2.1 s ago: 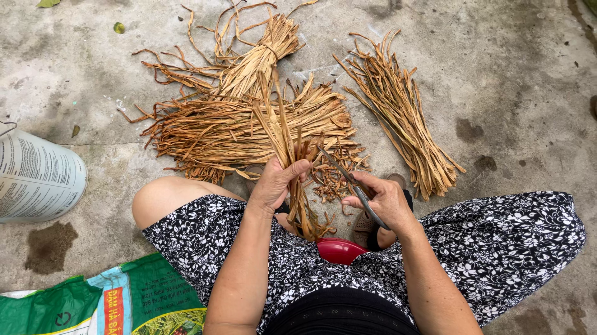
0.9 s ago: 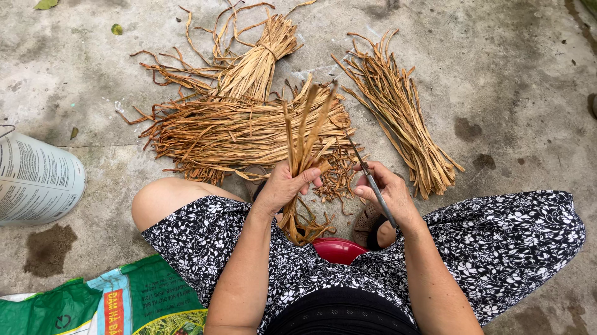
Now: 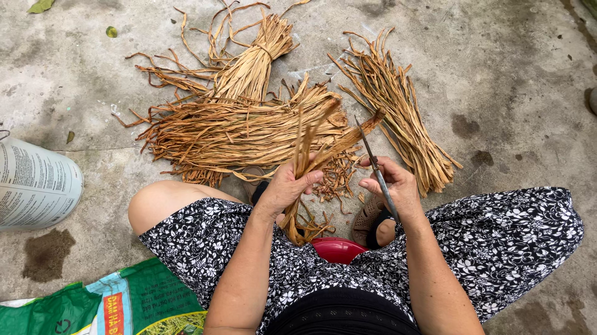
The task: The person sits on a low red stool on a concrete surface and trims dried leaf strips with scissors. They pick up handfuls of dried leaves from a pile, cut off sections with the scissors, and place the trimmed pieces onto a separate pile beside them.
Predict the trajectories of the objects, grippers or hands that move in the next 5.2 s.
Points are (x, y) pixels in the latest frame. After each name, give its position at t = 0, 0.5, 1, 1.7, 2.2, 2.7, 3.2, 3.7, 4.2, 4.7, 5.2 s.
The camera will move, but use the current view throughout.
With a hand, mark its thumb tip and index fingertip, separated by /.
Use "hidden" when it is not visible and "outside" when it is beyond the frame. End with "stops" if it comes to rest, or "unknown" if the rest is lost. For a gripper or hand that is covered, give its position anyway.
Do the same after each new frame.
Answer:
metal scissors: (375, 167) (371, 170) (377, 167) (412, 150) (431, 166) (373, 161) (394, 154) (399, 149) (386, 154) (409, 151) (430, 152)
handful of dried leaf strips: (300, 175) (291, 172) (290, 173) (323, 175) (312, 165) (337, 176) (344, 180) (352, 181) (353, 181) (344, 187) (323, 186)
left hand: (321, 175)/(323, 156) (302, 160)/(307, 147) (308, 161)/(313, 148) (342, 169)/(356, 159) (317, 130)/(322, 125) (349, 154)/(356, 155) (361, 176)/(360, 171) (359, 186)/(355, 158) (365, 195)/(365, 156) (346, 170)/(359, 170) (255, 117)/(264, 116)
right hand: (357, 184)/(363, 165) (353, 191)/(360, 165) (361, 183)/(365, 168) (384, 162)/(392, 142) (404, 188)/(406, 163) (350, 178)/(358, 157) (374, 158)/(387, 141) (372, 162)/(388, 139) (362, 166)/(375, 146) (378, 171)/(384, 148) (395, 163)/(404, 147)

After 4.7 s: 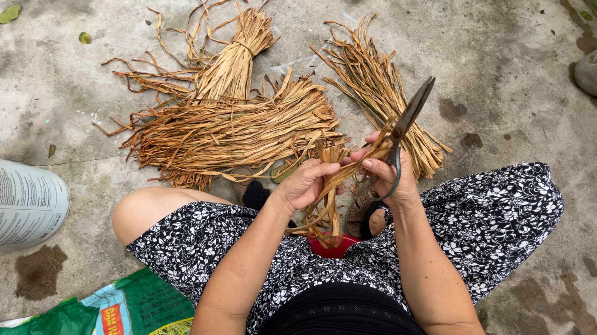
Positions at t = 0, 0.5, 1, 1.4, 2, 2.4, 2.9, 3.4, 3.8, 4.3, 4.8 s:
metal scissors: (395, 140) (415, 140) (365, 157) (365, 152) (370, 141) (346, 167) (345, 168) (355, 166) (349, 167) (342, 173) (335, 173)
handful of dried leaf strips: (333, 181) (311, 181) (329, 167) (328, 169) (323, 169) (289, 157) (295, 166) (301, 165) (307, 169) (305, 174) (295, 178)
left hand: (334, 164)/(347, 163) (237, 117)/(246, 115) (341, 158)/(341, 150) (336, 161)/(337, 156) (335, 162)/(334, 157) (301, 143)/(301, 138) (313, 160)/(313, 151) (318, 167)/(318, 156) (324, 169)/(324, 162) (326, 169)/(318, 167) (317, 168)/(309, 162)
right hand: (365, 163)/(370, 139) (382, 153)/(390, 136) (343, 176)/(348, 150) (347, 165)/(356, 145) (352, 162)/(361, 138) (337, 193)/(345, 158) (337, 191)/(341, 168) (340, 181)/(342, 160) (336, 191)/(340, 162) (335, 191)/(339, 163) (328, 205)/(335, 163)

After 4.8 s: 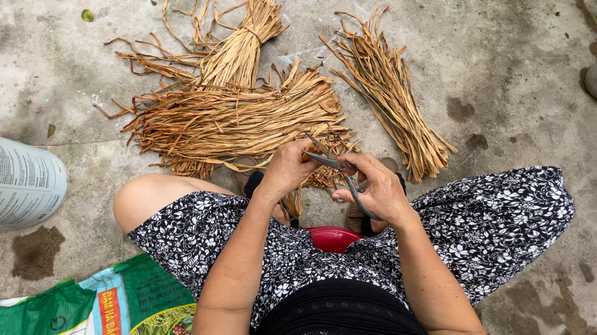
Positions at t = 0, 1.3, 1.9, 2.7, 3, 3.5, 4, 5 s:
metal scissors: (341, 167) (408, 134) (327, 190) (364, 175) (379, 162) (352, 166) (351, 165) (331, 173)
handful of dried leaf strips: (300, 170) (370, 149) (294, 156) (262, 152) (254, 145) (289, 154) (289, 154) (283, 160)
left hand: (323, 161)/(315, 155) (343, 154)/(351, 182) (269, 112)/(281, 108) (243, 103)/(258, 99) (264, 116)/(279, 113) (311, 152)/(320, 151) (304, 144)/(321, 157) (273, 155)/(302, 177)
right hand: (333, 199)/(342, 157) (366, 150)/(380, 135) (321, 211)/(317, 191) (365, 196)/(359, 163) (367, 177)/(371, 151) (347, 192)/(350, 157) (344, 193)/(346, 165) (332, 195)/(320, 174)

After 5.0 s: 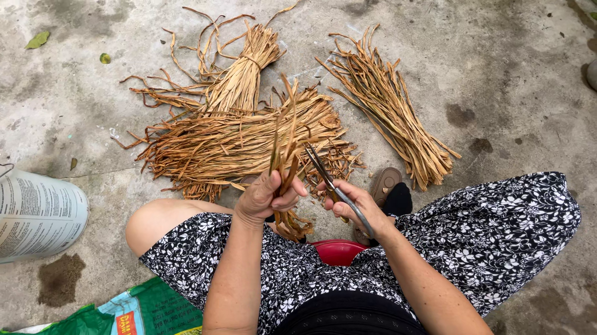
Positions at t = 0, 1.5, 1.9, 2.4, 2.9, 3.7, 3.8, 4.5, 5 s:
metal scissors: (331, 186) (340, 181) (364, 173) (368, 180) (361, 183) (310, 187) (303, 179) (437, 118) (430, 150)
handful of dried leaf strips: (283, 177) (285, 182) (281, 181) (291, 184) (317, 195) (280, 137) (268, 134) (380, 61) hidden
left hand: (272, 173)/(302, 192) (273, 183)/(301, 207) (268, 183)/(295, 206) (281, 189)/(306, 210) (320, 207)/(337, 215) (277, 132)/(300, 148) (256, 117)/(279, 131) (358, 53)/(351, 58) (278, 144)/(273, 140)
right hand: (333, 208)/(322, 188) (349, 188)/(325, 183) (348, 182)/(349, 174) (364, 187)/(354, 175) (360, 194)/(345, 185) (291, 203)/(294, 176) (293, 201)/(295, 175) (423, 134)/(435, 120) (418, 154)/(437, 142)

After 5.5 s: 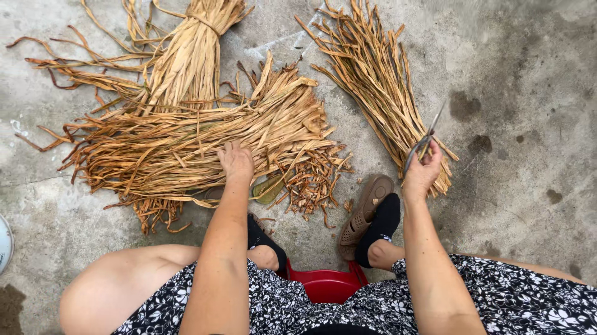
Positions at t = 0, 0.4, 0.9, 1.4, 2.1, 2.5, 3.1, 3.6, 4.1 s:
metal scissors: (427, 140) (404, 145) (385, 184) (361, 211) (324, 216) (341, 199) (344, 211) (338, 202) (367, 203)
handful of dried leaf strips: hidden hidden (226, 112) (333, 205) (301, 206) (297, 201) (285, 203) (296, 210) (306, 219)
left hand: (248, 144)/(244, 136) (245, 152)/(243, 145) (236, 115)/(225, 111) (335, 237)/(327, 215) (311, 213)/(313, 193) (304, 202)/(308, 192) (291, 190)/(295, 179) (292, 199)/(308, 188) (328, 224)/(326, 209)
right hand: (410, 143)/(433, 131) (389, 164)/(407, 141) (362, 194)/(361, 180) (335, 205)/(332, 185) (302, 238)/(323, 182) (319, 220)/(333, 180) (316, 226)/(329, 202) (311, 223)/(326, 194) (339, 218)/(357, 186)

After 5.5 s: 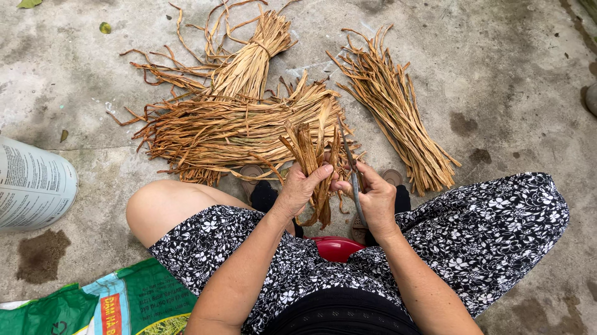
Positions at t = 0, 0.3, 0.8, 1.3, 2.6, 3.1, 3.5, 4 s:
metal scissors: (354, 170) (356, 166) (372, 169) (368, 165) (375, 158) (369, 162) (375, 161) (396, 155)
handful of dried leaf strips: (316, 170) (314, 171) (318, 173) (306, 172) (322, 179) stops
left hand: (329, 167)/(334, 161) (325, 166)/(331, 156) (332, 169)/(338, 165) (315, 161)/(322, 176) (336, 179)/(344, 172) (335, 180)/(343, 173) (342, 184)/(341, 177) (339, 184)/(337, 181)
right hand: (338, 184)/(348, 161) (338, 182)/(350, 159) (350, 177)/(363, 155) (351, 179)/(357, 155) (350, 173)/(360, 154) (347, 177)/(358, 156) (350, 174)/(361, 157) (366, 165)/(382, 149)

